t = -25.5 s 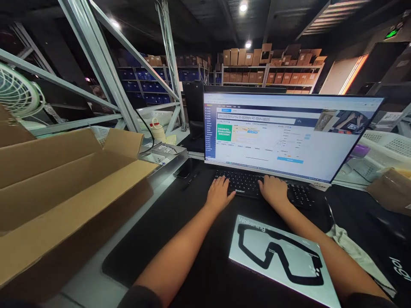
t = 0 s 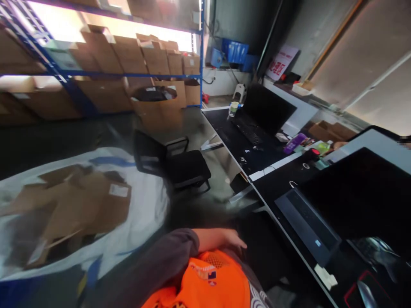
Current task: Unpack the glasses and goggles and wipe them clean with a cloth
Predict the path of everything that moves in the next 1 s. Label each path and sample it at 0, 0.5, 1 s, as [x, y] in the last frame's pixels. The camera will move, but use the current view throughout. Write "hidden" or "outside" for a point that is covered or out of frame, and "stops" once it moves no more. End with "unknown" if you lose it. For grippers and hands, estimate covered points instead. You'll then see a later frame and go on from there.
black office chair: [177, 164] [177, 164] [169, 159]

